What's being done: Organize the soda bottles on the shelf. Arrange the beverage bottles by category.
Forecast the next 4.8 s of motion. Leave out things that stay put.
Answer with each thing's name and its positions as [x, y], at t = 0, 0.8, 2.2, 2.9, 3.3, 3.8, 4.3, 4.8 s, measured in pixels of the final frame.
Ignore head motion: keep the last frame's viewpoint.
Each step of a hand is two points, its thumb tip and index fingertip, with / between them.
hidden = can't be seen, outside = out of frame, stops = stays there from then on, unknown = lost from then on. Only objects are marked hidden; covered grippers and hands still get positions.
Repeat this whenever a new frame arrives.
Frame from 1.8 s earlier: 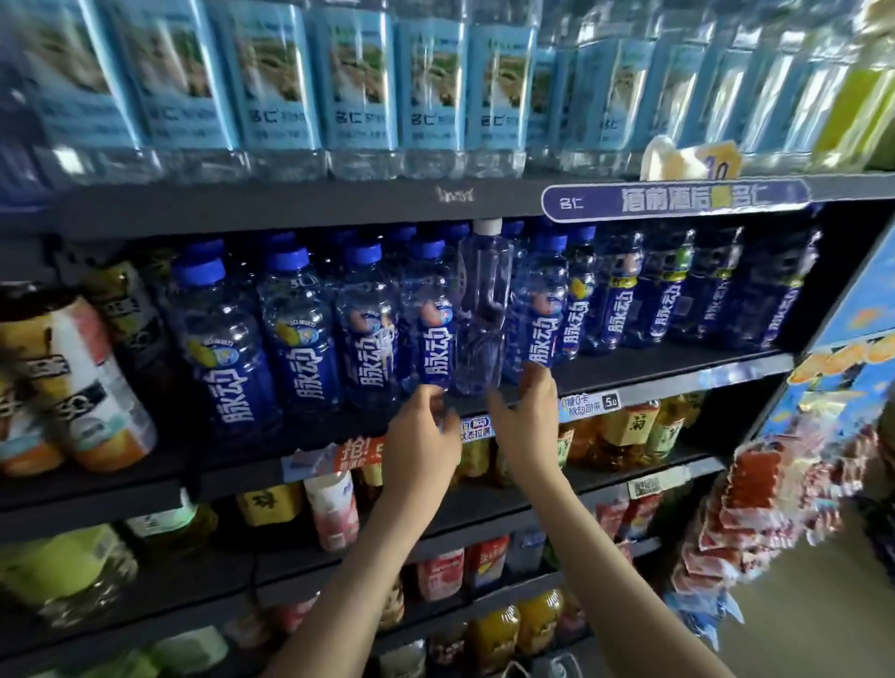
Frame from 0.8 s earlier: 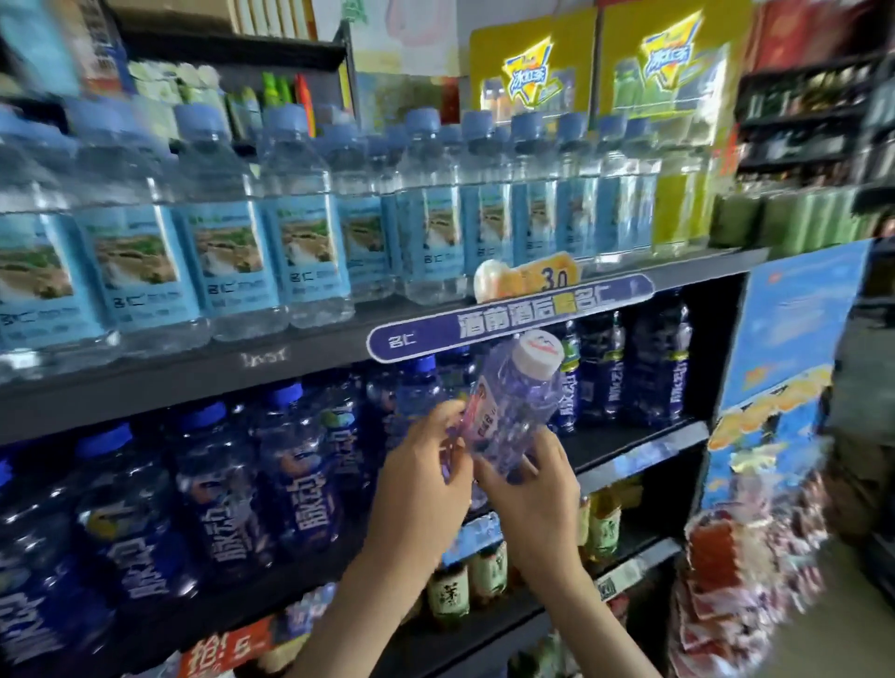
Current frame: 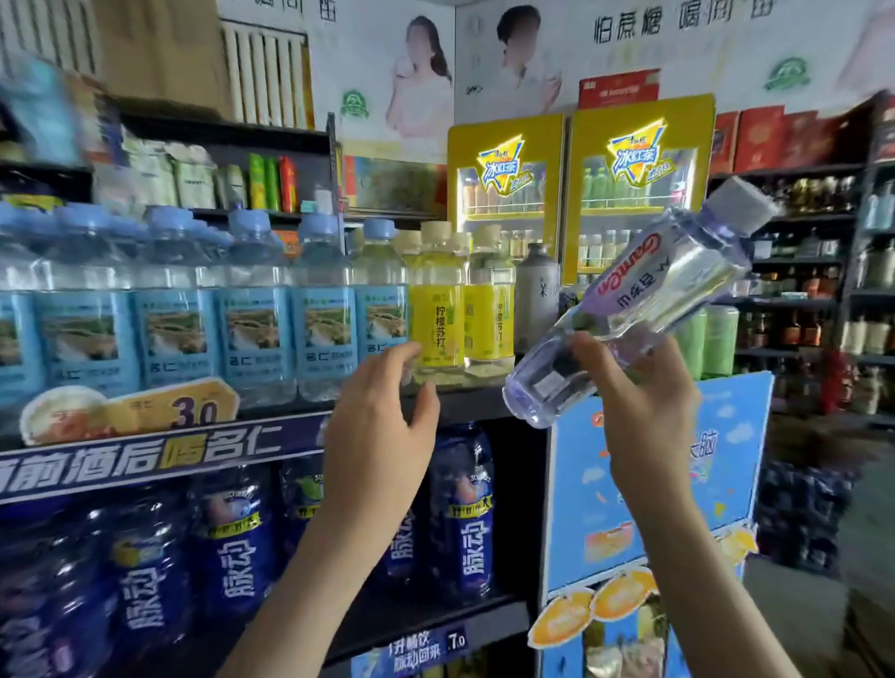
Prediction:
clear Ganten water bottle: [636, 301] [202, 350] outside outside outside outside hidden hidden
left hand: [430, 383]/[421, 349] [165, 492]/[158, 425] unknown
right hand: [577, 337]/[603, 347] [103, 478]/[150, 436] outside outside outside outside outside outside

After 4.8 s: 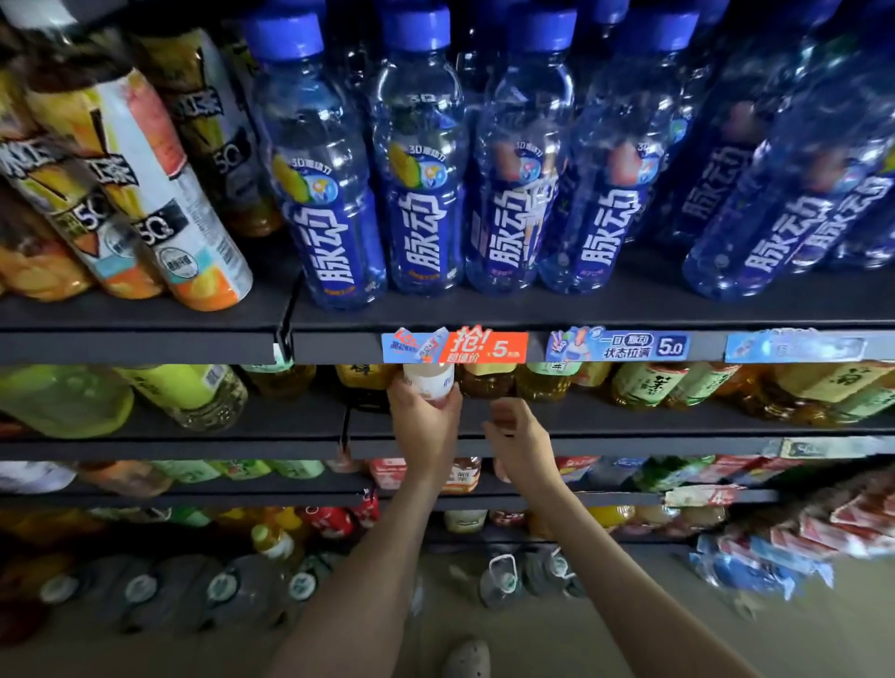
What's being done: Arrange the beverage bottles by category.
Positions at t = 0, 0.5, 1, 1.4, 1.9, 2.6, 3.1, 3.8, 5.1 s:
white and pink peach drink bottle: [429, 382] [541, 484] [793, 496] [858, 463] outside outside [884, 421] [797, 359] [799, 368]
large chrysanthemum tea bottle with yellow cap: [815, 384] [815, 384] [815, 384] [815, 384] [815, 384] [825, 363] [803, 431] [726, 414] [682, 521]
left hand: [456, 383]/[416, 376] [568, 538]/[538, 500] [785, 570]/[772, 516] [768, 456]/[748, 437] [848, 417]/[791, 391] [876, 388]/[802, 359] [862, 459]/[782, 432] [784, 439]/[708, 419] [752, 578]/[674, 529]
right hand: [486, 422]/[489, 406] [534, 548]/[553, 511] [774, 537]/[794, 532] [857, 471]/[876, 464] outside outside outside [803, 373]/[819, 363] [703, 550]/[680, 510]

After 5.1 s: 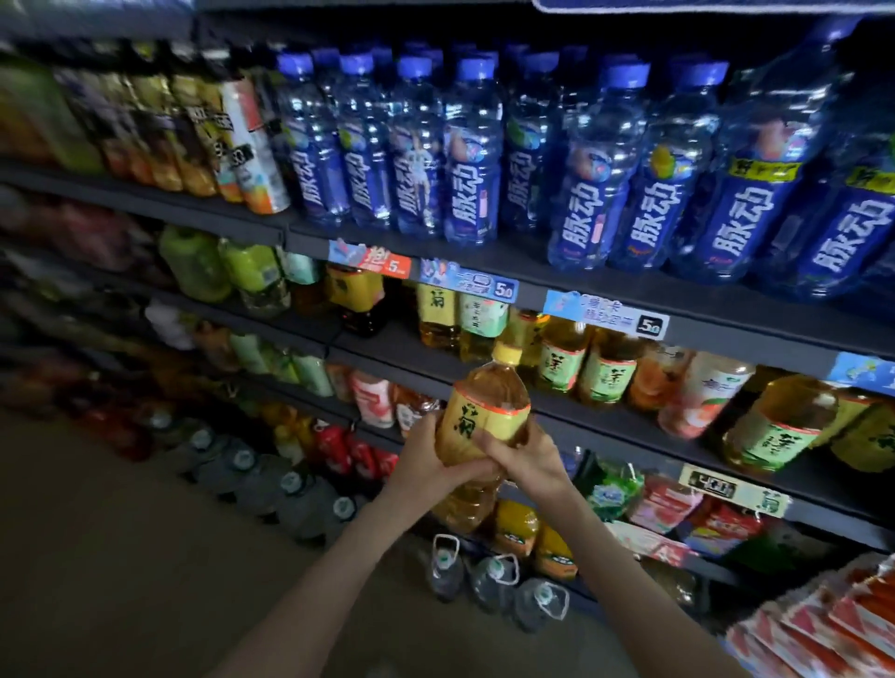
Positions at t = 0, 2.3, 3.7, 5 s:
large chrysanthemum tea bottle with yellow cap: [482, 426] [496, 361] [386, 313] [385, 301]
large jasmine tea bottle with mint green label: [482, 324] [415, 333] [279, 333] [536, 395]
left hand: [497, 464]/[462, 419] [436, 369]/[396, 341] [299, 353]/[261, 334] [484, 373]/[495, 358]
right hand: [469, 432]/[487, 422] [464, 355]/[531, 345] [353, 320]/[403, 313] [509, 400]/[539, 392]

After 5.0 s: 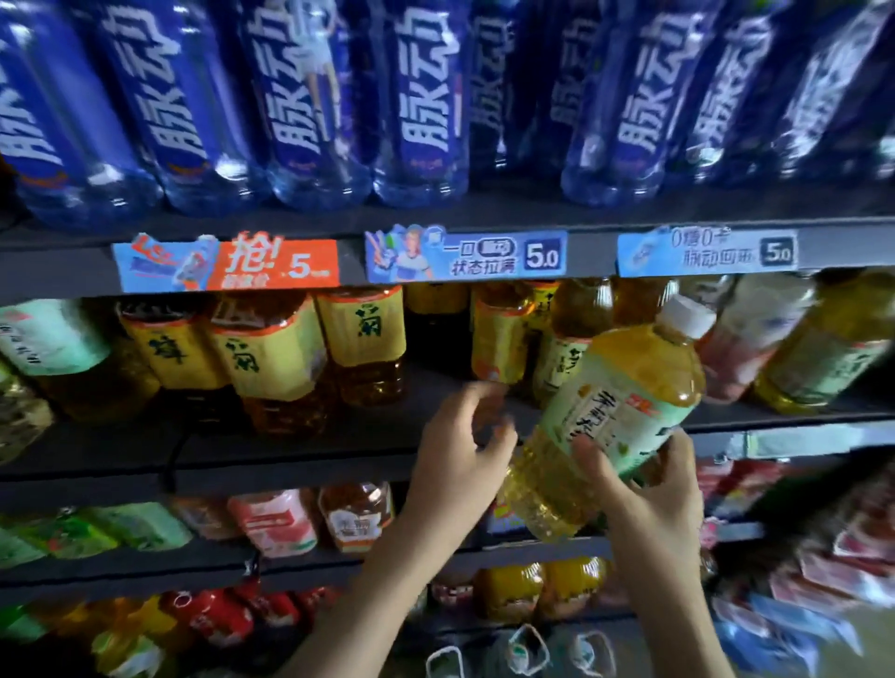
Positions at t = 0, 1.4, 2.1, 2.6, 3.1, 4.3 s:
large jasmine tea bottle with mint green label: [608, 419] [514, 445] [203, 491] hidden hidden hidden
large pear drink bottle with lime green label: [17, 412] [17, 412] [17, 412] [17, 412] hidden outside
left hand: [514, 415]/[514, 383] [437, 460]/[434, 429] outside unknown
right hand: [577, 445]/[614, 413] [465, 445]/[533, 426] outside/[80, 489] unknown

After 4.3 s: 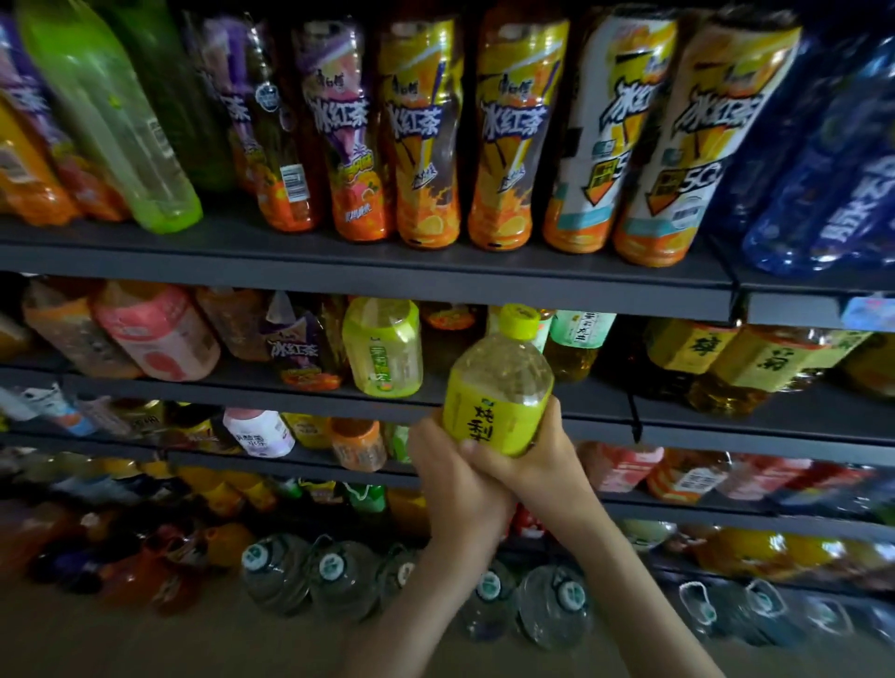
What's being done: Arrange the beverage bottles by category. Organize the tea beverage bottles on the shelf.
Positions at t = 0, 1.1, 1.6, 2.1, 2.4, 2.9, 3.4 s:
large chrysanthemum tea bottle with yellow cap: [755, 366] [755, 366] [755, 366] [755, 366] [755, 366] [755, 366] [764, 349]
large pear drink bottle with lime green label: [496, 398] outside outside outside outside outside outside
left hand: [500, 434]/[459, 425] outside outside outside outside outside/[887, 368] [788, 379]/[719, 358]
right hand: [456, 446]/[508, 391] outside outside outside outside outside outside

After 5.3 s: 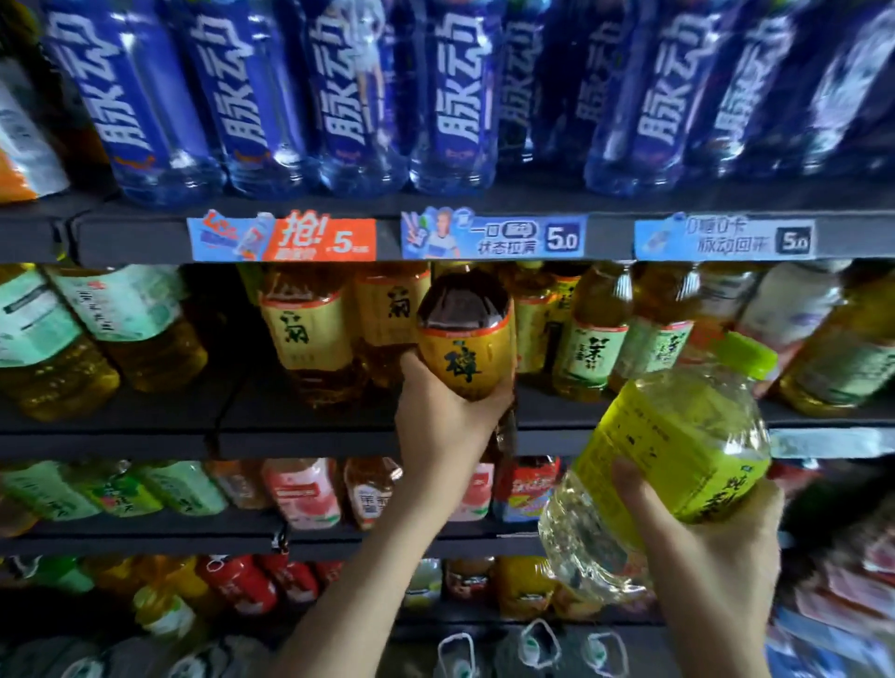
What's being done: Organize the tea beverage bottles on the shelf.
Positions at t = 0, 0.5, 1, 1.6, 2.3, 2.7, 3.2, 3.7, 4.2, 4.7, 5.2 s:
large pear drink bottle with lime green label: hidden [593, 434] [180, 379] [212, 343] [226, 339] stops
large dark tea bottle with orange-yellow label: [467, 350] [480, 336] [479, 340] [479, 340] [479, 340] [476, 335] [466, 324] [467, 323] [467, 326] stops
left hand: [515, 371]/[441, 358] [482, 371]/[420, 331] [139, 405]/[129, 368] [199, 381]/[205, 337] [407, 408]/[384, 389] [516, 363]/[437, 348] [510, 359]/[426, 344] [514, 362]/[430, 336] [508, 364]/[436, 338] [556, 365]/[543, 343] [624, 350]/[577, 325]

